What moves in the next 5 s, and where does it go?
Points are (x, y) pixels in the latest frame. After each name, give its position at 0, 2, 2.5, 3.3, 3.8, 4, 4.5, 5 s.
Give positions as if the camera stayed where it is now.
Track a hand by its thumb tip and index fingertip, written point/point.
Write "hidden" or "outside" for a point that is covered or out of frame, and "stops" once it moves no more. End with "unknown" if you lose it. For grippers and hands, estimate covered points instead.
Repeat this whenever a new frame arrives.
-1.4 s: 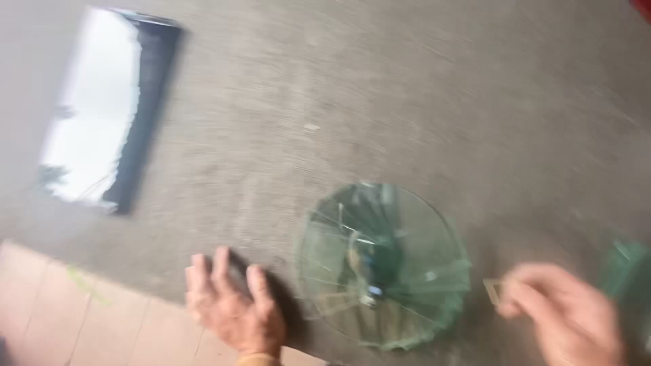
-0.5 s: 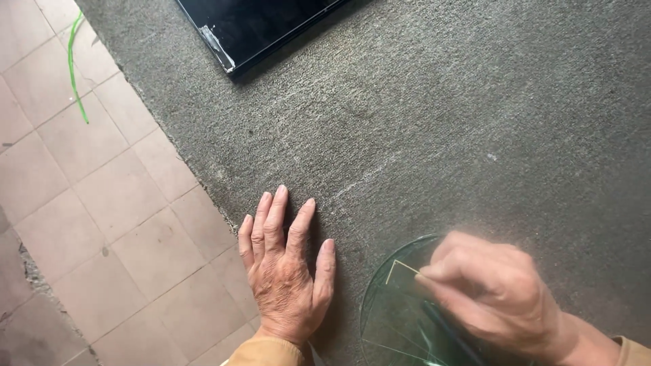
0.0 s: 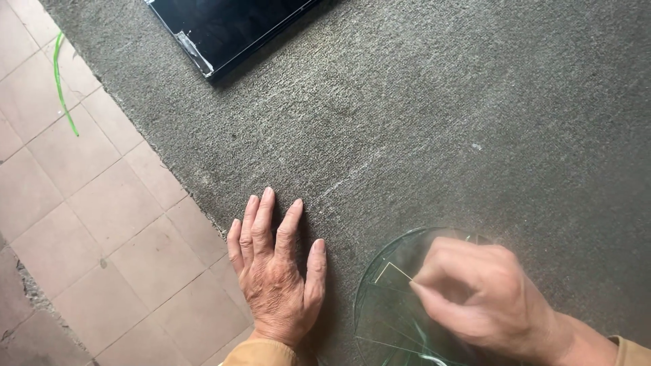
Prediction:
thin bent L-shaped stick: (390, 264) hidden hidden outside stops

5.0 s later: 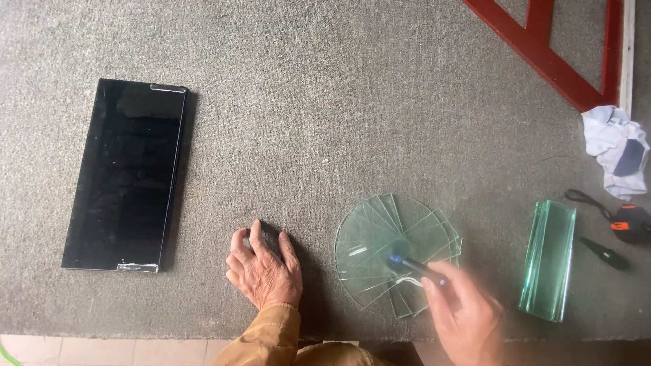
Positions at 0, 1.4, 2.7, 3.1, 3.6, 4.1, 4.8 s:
small dark UV flashlight: (419, 269) (427, 267) (420, 274) (431, 258) (424, 256) (431, 268) (418, 273)
right hand: (429, 285)/(433, 266) (433, 285)/(436, 268) (418, 293)/(429, 278) (438, 275)/(441, 262) (433, 270)/(438, 256) (439, 285)/(445, 271) (429, 290)/(435, 276)

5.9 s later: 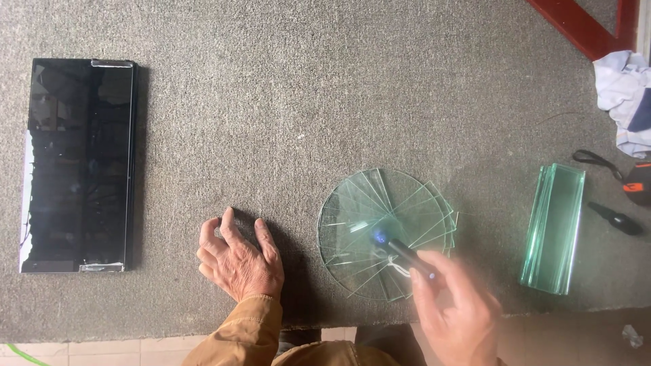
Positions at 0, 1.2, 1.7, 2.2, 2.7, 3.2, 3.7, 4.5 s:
small dark UV flashlight: (405, 255) (405, 261) (406, 255) (409, 256) (407, 257) (408, 262) (417, 261) (427, 258)
right hand: (418, 273)/(421, 257) (416, 279)/(420, 262) (417, 275)/(423, 257) (419, 275)/(424, 256) (418, 274)/(422, 256) (420, 281)/(424, 265) (426, 278)/(430, 263) (433, 276)/(437, 262)

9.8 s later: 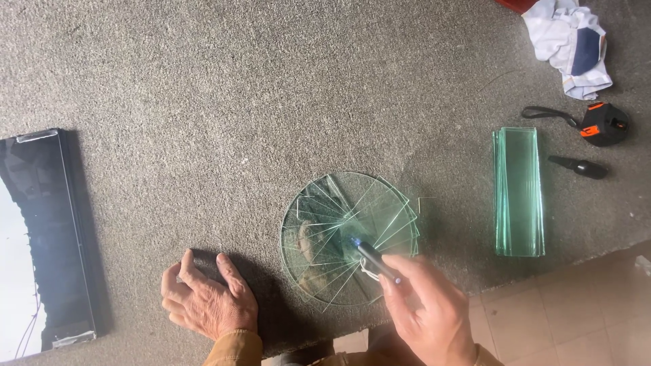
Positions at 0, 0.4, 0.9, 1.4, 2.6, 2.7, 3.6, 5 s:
small dark UV flashlight: (376, 260) (380, 257) (385, 249) (376, 258) (365, 266) (365, 266) (362, 266) (379, 258)
right hand: (386, 279)/(385, 264) (388, 275)/(391, 259) (389, 270)/(391, 253) (384, 274)/(381, 259) (379, 287)/(379, 265) (378, 288)/(378, 266) (375, 286)/(375, 266) (395, 277)/(394, 258)

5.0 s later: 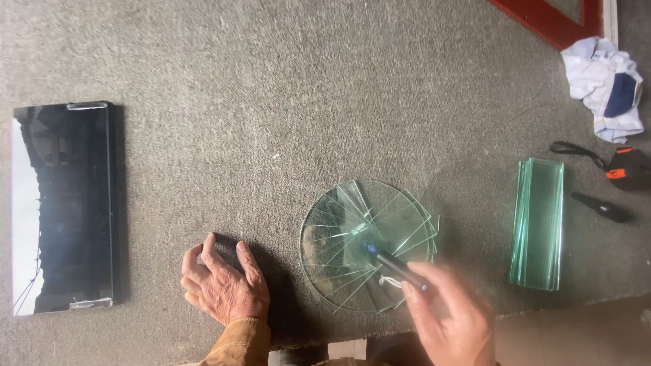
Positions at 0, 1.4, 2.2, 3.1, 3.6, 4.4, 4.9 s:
small dark UV flashlight: (397, 267) (469, 177) (397, 244) (381, 251) (378, 255) (374, 252) (379, 256)
left hand: (243, 246)/(213, 238) (326, 293)/(315, 287) (335, 285)/(324, 285) (336, 284)/(330, 289) (336, 281)/(333, 288) (335, 282)/(331, 288) (335, 284)/(328, 287)
right hand: (411, 287)/(412, 269) (466, 185)/(478, 184) (408, 258)/(406, 243) (384, 266)/(379, 247) (382, 269)/(376, 253) (389, 280)/(383, 245) (440, 206)/(445, 195)

